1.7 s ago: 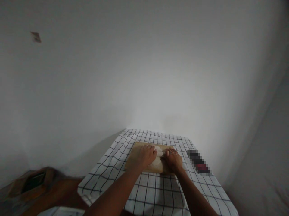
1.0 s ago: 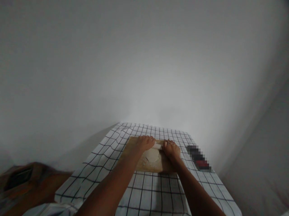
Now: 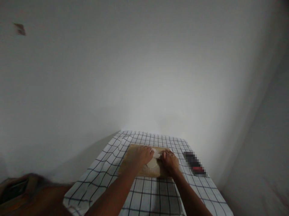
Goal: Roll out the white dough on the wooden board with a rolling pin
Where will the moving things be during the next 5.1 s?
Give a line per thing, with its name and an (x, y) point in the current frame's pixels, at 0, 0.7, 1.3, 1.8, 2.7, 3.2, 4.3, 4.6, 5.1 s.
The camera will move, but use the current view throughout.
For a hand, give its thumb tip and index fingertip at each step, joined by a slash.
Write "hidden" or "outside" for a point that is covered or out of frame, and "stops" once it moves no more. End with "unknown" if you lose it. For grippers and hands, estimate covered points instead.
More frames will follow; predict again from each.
right hand: (165, 154)/(164, 157) (165, 153)/(164, 156) (165, 150)/(164, 150) (165, 151)/(163, 151) (164, 152)/(163, 154) stops

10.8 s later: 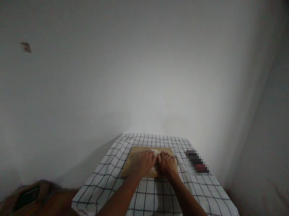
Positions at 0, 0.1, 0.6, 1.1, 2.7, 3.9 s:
white dough: (155, 160) (155, 160) (155, 160) (155, 160) (154, 157) (152, 151)
left hand: (154, 155)/(155, 154) (154, 155)/(155, 153) (155, 155)/(155, 154) (154, 155)/(155, 154) (155, 155)/(155, 153) (152, 149)/(152, 145)

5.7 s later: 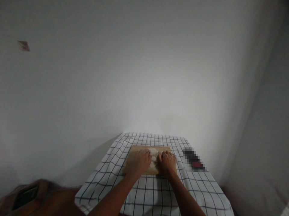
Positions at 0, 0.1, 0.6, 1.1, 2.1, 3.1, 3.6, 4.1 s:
wooden rolling pin: (154, 159) (155, 159) (154, 167) (155, 162) (156, 157) (156, 155) (156, 153) (157, 157)
right hand: (160, 154)/(162, 157) (161, 154)/(162, 157) (160, 162)/(159, 160) (160, 156)/(159, 156) unknown

